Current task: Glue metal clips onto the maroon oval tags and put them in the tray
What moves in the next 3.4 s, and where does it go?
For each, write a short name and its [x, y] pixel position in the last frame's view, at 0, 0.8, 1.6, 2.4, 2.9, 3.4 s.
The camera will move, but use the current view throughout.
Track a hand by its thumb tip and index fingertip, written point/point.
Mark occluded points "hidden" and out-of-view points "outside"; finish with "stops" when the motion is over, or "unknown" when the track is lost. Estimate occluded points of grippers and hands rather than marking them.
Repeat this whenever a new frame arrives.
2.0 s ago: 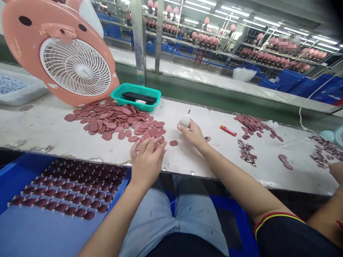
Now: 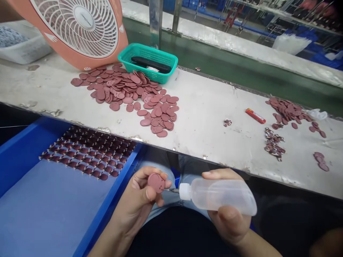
translucent glue bottle: [220, 196] [221, 196] [218, 192] [211, 139] [196, 122] [196, 122]
maroon oval tag: [156, 183] [155, 182] [155, 183] [145, 175] [150, 173] [154, 170]
left hand: [155, 190]/[156, 174] [152, 188]/[156, 173] [154, 188]/[156, 173] [147, 177]/[146, 164] unknown
right hand: [228, 208]/[210, 176] [219, 212]/[211, 175] [216, 204]/[204, 173] [230, 138]/[206, 129] [209, 124]/[207, 112] [229, 118]/[229, 119]

